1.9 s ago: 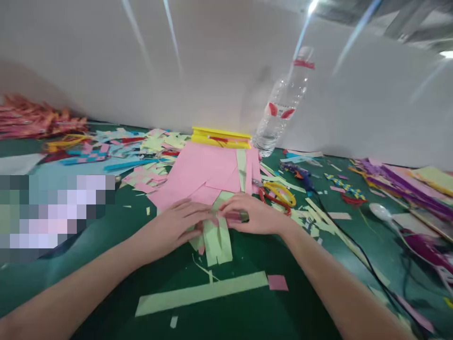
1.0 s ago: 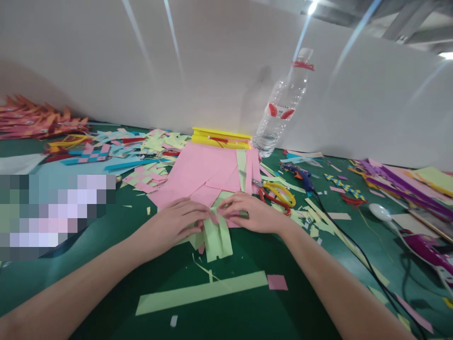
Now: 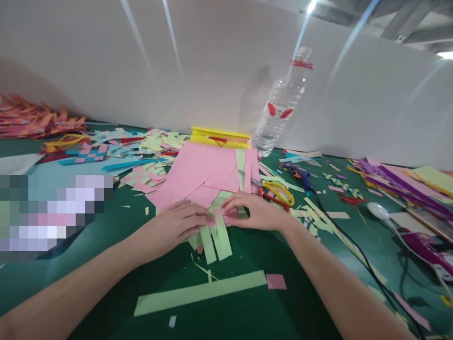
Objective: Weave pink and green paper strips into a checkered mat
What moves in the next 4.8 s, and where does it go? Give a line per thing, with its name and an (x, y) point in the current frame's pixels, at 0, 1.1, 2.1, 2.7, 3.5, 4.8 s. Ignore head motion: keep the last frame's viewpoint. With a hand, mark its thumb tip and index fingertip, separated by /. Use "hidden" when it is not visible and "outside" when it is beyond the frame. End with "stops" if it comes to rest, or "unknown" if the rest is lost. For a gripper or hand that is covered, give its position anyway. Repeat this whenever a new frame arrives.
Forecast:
left hand: (202, 227)/(212, 226) (197, 226)/(218, 222) (206, 251)/(218, 239) (192, 214)/(201, 208) (199, 234)/(213, 222) (199, 237)/(208, 236)
right hand: (230, 225)/(223, 218) (229, 222)/(225, 215) (231, 229)/(228, 216) (228, 228)/(223, 216) (227, 222)/(224, 215) (238, 193)/(234, 195)

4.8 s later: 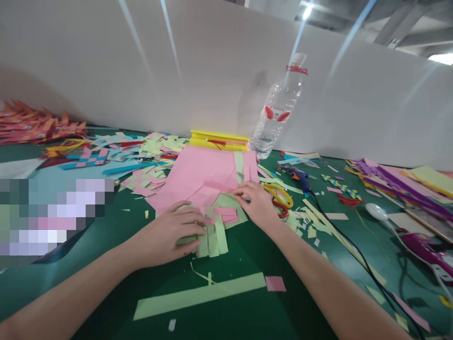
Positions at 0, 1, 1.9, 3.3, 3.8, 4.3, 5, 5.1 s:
green and pink woven paper mat: (214, 229) (208, 236) (208, 236) (208, 231) (208, 229) stops
pink paper strip: (219, 187) (211, 215) (186, 232) (204, 200) (196, 199) (195, 199) (177, 210) (173, 210)
left hand: (199, 240)/(207, 239) (204, 234)/(202, 231) (199, 230)/(205, 232) (191, 212)/(191, 194) (196, 223)/(191, 191) (194, 214)/(191, 193) (167, 201)/(176, 202) (166, 201)/(174, 202)
right hand: (237, 195)/(233, 198) (200, 231)/(209, 238) (200, 235)/(215, 237) (203, 234)/(204, 209) (203, 235)/(204, 202) stops

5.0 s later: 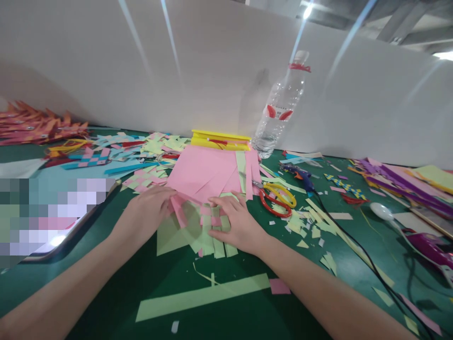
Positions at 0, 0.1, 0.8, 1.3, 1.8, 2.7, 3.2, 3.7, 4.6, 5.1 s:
left hand: (169, 200)/(178, 202) (168, 201)/(176, 201) (206, 220)/(206, 205) (208, 235)/(210, 210) (209, 240)/(217, 212) (207, 242)/(220, 222) (206, 242)/(218, 222) (206, 241)/(220, 222) (204, 231)/(207, 211) (204, 227)/(215, 210)
right hand: (209, 234)/(207, 204) (209, 233)/(207, 203) (221, 224)/(219, 208) (217, 227)/(215, 205) (232, 232)/(225, 212) (231, 217)/(225, 209) (228, 214)/(223, 205) (230, 218)/(226, 205) (220, 242)/(214, 212) (220, 241)/(212, 200)

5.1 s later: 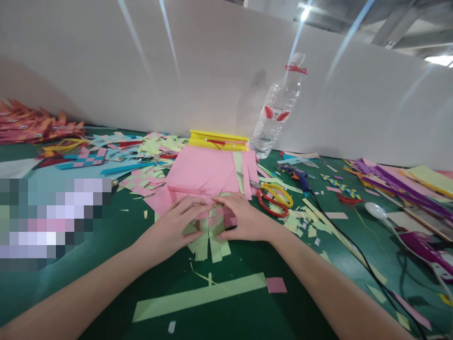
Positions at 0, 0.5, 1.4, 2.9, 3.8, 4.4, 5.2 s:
green and pink woven paper mat: (211, 230) (212, 230) (214, 231) (221, 219) (224, 221) (223, 218) (221, 225)
pink paper strip: hidden hidden hidden (185, 216) (191, 231) (190, 245) (201, 241)
left hand: (201, 227)/(212, 211) (204, 225)/(213, 211) (203, 222)/(217, 214) (183, 208)/(188, 215) (203, 227)/(204, 233) (205, 240)/(210, 244) (205, 245)/(212, 251)
right hand: (217, 241)/(210, 201) (212, 221)/(207, 206) (209, 229)/(218, 226) (218, 216)/(226, 213) (220, 216)/(222, 213) (221, 212)/(226, 210) (220, 223)/(225, 219)

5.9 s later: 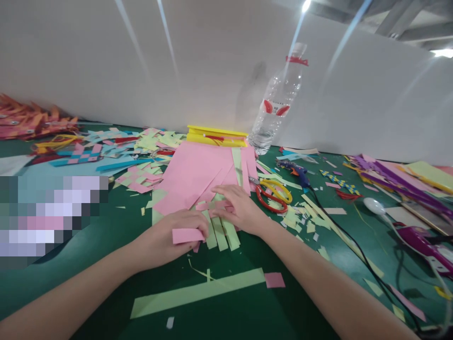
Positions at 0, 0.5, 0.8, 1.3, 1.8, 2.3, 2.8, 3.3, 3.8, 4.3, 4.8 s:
pink paper strip: (188, 235) (180, 220) (179, 218) (182, 217) (204, 229) (204, 227) (215, 227) (222, 234) (219, 230) stops
left hand: (201, 236)/(203, 246) (189, 228)/(192, 234) (189, 223)/(191, 230) (190, 224)/(196, 229) (199, 229)/(200, 234) (199, 227)/(198, 234) (202, 230)/(205, 229) (202, 241)/(209, 243) (202, 239)/(207, 246) (201, 236)/(202, 244) (202, 246)/(222, 231)
right hand: (211, 214)/(209, 193) (211, 230)/(202, 202) (207, 254)/(197, 209) (208, 258)/(194, 217) (212, 236)/(212, 219) (208, 246)/(213, 232) (208, 217)/(219, 228) (211, 210)/(216, 227) (211, 244)/(212, 227) (216, 218)/(218, 216) (227, 240)/(213, 207)

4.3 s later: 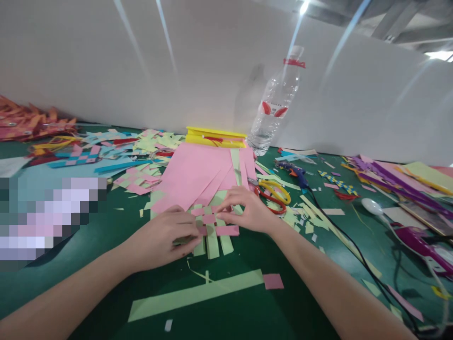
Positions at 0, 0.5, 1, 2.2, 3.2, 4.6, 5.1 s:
green and pink woven paper mat: (211, 228) (211, 228) (210, 226) (212, 226) (205, 207) (204, 206) (199, 213)
left hand: (200, 238)/(201, 245) (201, 247)/(221, 232) (199, 231)/(214, 221) (195, 218)/(201, 204) (187, 213)/(198, 211) (199, 211)/(187, 221) (202, 216)/(201, 213)
right hand: (215, 219)/(217, 217) (225, 241)/(212, 209) (225, 233)/(213, 212) (227, 229)/(214, 216) (228, 204)/(212, 203) (215, 210)/(215, 212) (208, 215)/(202, 214)

